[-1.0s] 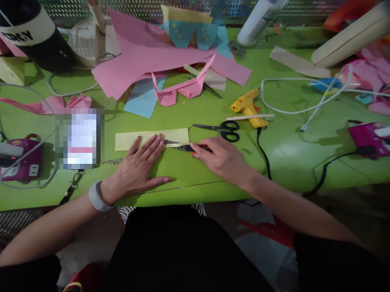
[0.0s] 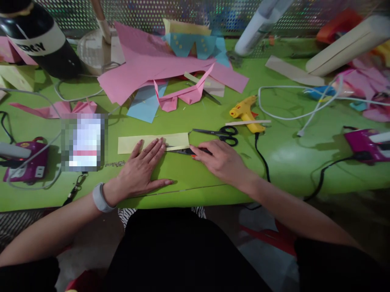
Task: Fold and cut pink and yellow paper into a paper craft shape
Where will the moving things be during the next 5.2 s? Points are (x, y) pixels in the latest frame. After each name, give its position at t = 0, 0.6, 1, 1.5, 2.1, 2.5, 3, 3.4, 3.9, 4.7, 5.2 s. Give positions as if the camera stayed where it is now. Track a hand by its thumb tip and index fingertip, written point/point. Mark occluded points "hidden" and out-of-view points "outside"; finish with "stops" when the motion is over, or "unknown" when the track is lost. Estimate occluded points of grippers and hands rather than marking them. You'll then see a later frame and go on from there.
red and black utility knife: (191, 152) (188, 146) (188, 146) (186, 147) (181, 138) (181, 141) (181, 138) (180, 139) (178, 141) (171, 142) (170, 143)
left hand: (172, 183)/(171, 144) (167, 177)/(163, 141) (167, 177)/(163, 140) (167, 176)/(163, 140) (162, 168)/(157, 134) unknown
right hand: (197, 156)/(190, 149) (195, 150)/(189, 143) (193, 152)/(186, 144) (191, 150)/(184, 144) (187, 142)/(182, 135) (187, 144)/(182, 137) (186, 140)/(180, 135) (186, 142)/(179, 136) (185, 142)/(177, 138) (179, 145)/(172, 140) (176, 147)/(170, 140)

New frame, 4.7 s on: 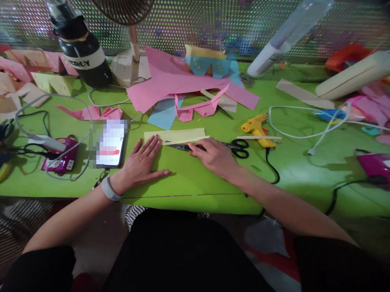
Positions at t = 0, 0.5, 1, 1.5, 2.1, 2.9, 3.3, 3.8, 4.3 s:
red and black utility knife: (187, 148) (185, 149) (181, 148) (177, 149) (178, 150) (174, 151) (175, 150) (176, 150) (181, 150)
right hand: (194, 151)/(188, 146) (192, 153)/(185, 146) (186, 152)/(181, 145) (183, 153)/(178, 146) (183, 154)/(178, 147) (179, 154)/(173, 147) (181, 155)/(175, 148) (182, 154)/(177, 147) (188, 154)/(183, 146)

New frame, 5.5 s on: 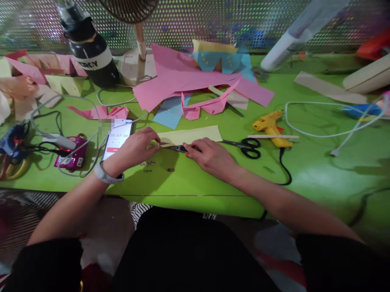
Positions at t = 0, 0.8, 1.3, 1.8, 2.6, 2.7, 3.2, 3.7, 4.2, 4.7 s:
red and black utility knife: (184, 149) (184, 151) (183, 151) (183, 152) (201, 134) (212, 121) (222, 118) stops
wide yellow paper strip: (189, 136) (190, 137) (190, 139) (191, 141) (189, 142) (194, 141) (194, 142) (197, 143) stops
narrow yellow paper strip: hidden hidden hidden hidden hidden hidden hidden (203, 147) (191, 130) (184, 131)
left hand: (160, 147)/(160, 144) (158, 146)/(158, 144) (156, 146)/(158, 143) (155, 145)/(158, 142) (155, 141)/(158, 141) (162, 144)/(161, 140) (164, 146)/(165, 147) (201, 161)/(203, 147) (188, 122)/(193, 115) (180, 121)/(186, 117)
right hand: (190, 154)/(185, 146) (190, 155)/(185, 147) (190, 156)/(185, 148) (188, 156)/(184, 149) (206, 140)/(200, 132) (214, 127)/(211, 121) (212, 153)/(212, 153) (206, 155)/(205, 155) (198, 143)/(196, 138) (195, 140)/(194, 139)

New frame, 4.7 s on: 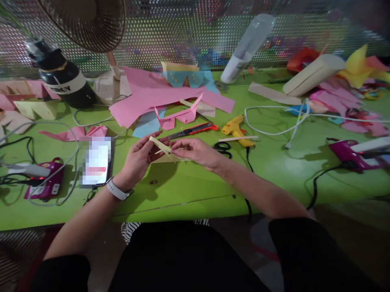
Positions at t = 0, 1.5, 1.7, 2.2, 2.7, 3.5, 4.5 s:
left hand: (155, 137)/(161, 132) (163, 145)/(160, 137) (163, 144)/(160, 137) (163, 144)/(158, 134) (162, 144)/(158, 134) (165, 145)/(160, 136) (157, 140)/(155, 141)
right hand: (171, 153)/(171, 152) (174, 145)/(173, 150) (171, 148)/(171, 155) (171, 151)/(172, 159) (171, 152)/(171, 160) (172, 153)/(172, 162) (166, 165)/(170, 170)

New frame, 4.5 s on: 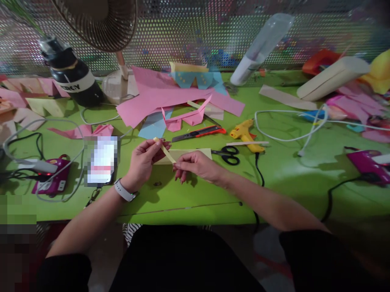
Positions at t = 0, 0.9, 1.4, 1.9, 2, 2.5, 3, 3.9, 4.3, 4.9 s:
left hand: (163, 142)/(161, 142) (157, 140)/(152, 144) (157, 139)/(153, 144) (168, 144)/(168, 147) (167, 144)/(170, 145) (167, 145)/(167, 150) (167, 146)/(169, 151) (165, 146)/(167, 149) (165, 146)/(166, 151) (166, 148)/(167, 153)
right hand: (172, 167)/(175, 172) (169, 172)/(171, 177) (169, 172)/(171, 177) (170, 165)/(170, 170) (170, 166)/(169, 171) (209, 135)/(201, 126) (204, 137)/(198, 129) (199, 139)/(203, 139) (196, 141)/(205, 139) (195, 144)/(205, 141)

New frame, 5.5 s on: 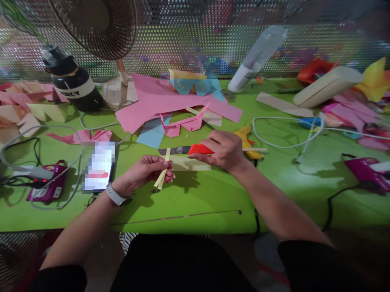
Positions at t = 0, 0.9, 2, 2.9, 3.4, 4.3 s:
red and black utility knife: (188, 150) (191, 140) stops
black scissors: hidden hidden (223, 158) (187, 155) (172, 156) (185, 168)
narrow yellow paper strip: (165, 168) (167, 162) (155, 156) (164, 183) (164, 186) (164, 162)
left hand: (171, 164)/(170, 169) (170, 158)/(170, 162) (163, 153)/(152, 157) (175, 186)/(167, 189) (175, 189)/(167, 193) (164, 161)/(163, 164)
right hand: (189, 156)/(203, 151) (192, 140)/(203, 143) (233, 163)/(229, 156) (180, 166)/(186, 148) (175, 171)/(179, 141) (185, 180)/(183, 176)

